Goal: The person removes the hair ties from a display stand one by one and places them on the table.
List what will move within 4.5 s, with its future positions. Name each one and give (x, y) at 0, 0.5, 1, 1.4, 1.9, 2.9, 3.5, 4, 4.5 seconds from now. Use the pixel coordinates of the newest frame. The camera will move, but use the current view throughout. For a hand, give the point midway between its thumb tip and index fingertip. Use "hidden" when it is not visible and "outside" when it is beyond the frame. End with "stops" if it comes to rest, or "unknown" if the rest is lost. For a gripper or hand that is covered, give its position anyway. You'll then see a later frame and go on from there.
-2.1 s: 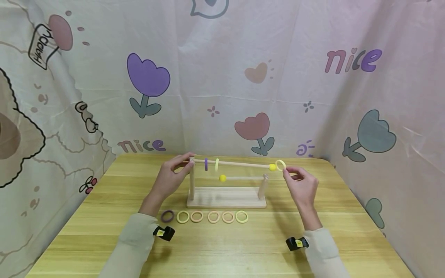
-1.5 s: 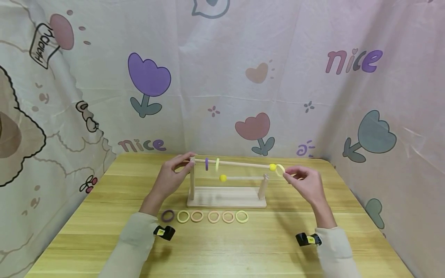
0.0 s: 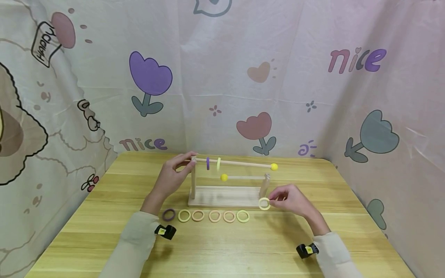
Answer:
pale yellow hair tie: (264, 204) (261, 208) (260, 213) (259, 215) (259, 216) stops
right hand: (266, 205) (262, 209) (261, 213) (260, 214) (259, 216) (258, 216) (258, 216) (256, 213) (246, 198)

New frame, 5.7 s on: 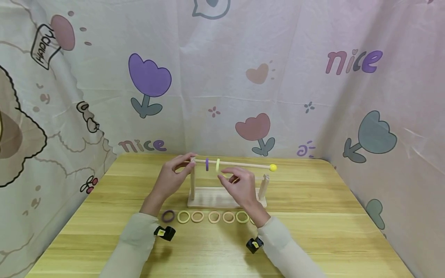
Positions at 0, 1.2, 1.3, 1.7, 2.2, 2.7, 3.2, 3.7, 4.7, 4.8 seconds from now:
pale yellow hair tie: (218, 164) (223, 165) (224, 166) (230, 167) (236, 167) (246, 167) (255, 167) (262, 167) (272, 168) (274, 168)
right hand: (215, 176) (217, 174) (218, 174) (225, 175) (234, 175) (243, 173) (253, 173) (260, 173) (271, 174) (272, 174)

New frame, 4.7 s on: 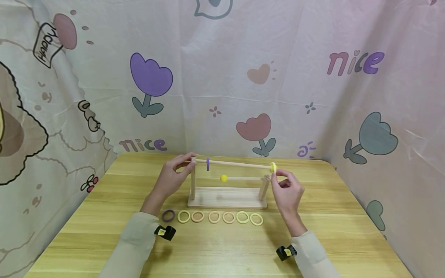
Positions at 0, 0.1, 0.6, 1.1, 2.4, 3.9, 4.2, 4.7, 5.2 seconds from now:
pale yellow hair tie: (273, 168) (275, 168) (278, 167) (281, 167) (284, 177) (273, 209) (272, 212) (272, 217) (271, 218)
right hand: (272, 175) (273, 174) (277, 173) (283, 172) (287, 179) (273, 208) (272, 210) (270, 215) (269, 216)

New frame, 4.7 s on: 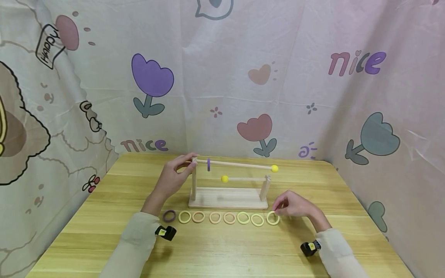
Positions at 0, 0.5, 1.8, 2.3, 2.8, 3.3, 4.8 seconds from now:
right hand: (271, 216) (270, 217) (267, 217) (267, 218) (267, 218) (267, 218) (243, 195)

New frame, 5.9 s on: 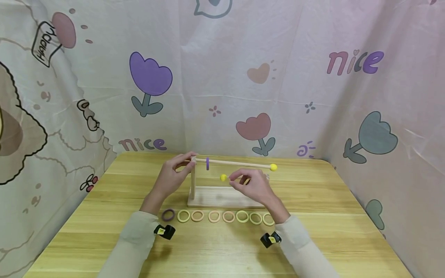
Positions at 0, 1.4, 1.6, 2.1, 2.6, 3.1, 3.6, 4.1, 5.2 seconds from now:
purple hair tie: (207, 164) (207, 164) (207, 164) (208, 164) (208, 163) (216, 165) (225, 165) (233, 165) (247, 165)
right hand: (226, 184) (206, 174) (205, 173) (201, 169) (202, 168) (209, 169) (219, 169) (228, 168) (242, 169)

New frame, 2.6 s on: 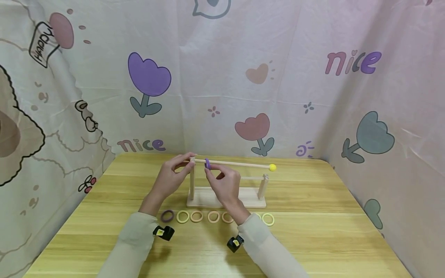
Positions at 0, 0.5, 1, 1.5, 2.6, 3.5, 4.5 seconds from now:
purple hair tie: (207, 164) (215, 165) (224, 165) (232, 165) (246, 165) (260, 167) (271, 167)
right hand: (201, 169) (208, 170) (218, 169) (227, 169) (241, 169) (255, 170) (270, 172)

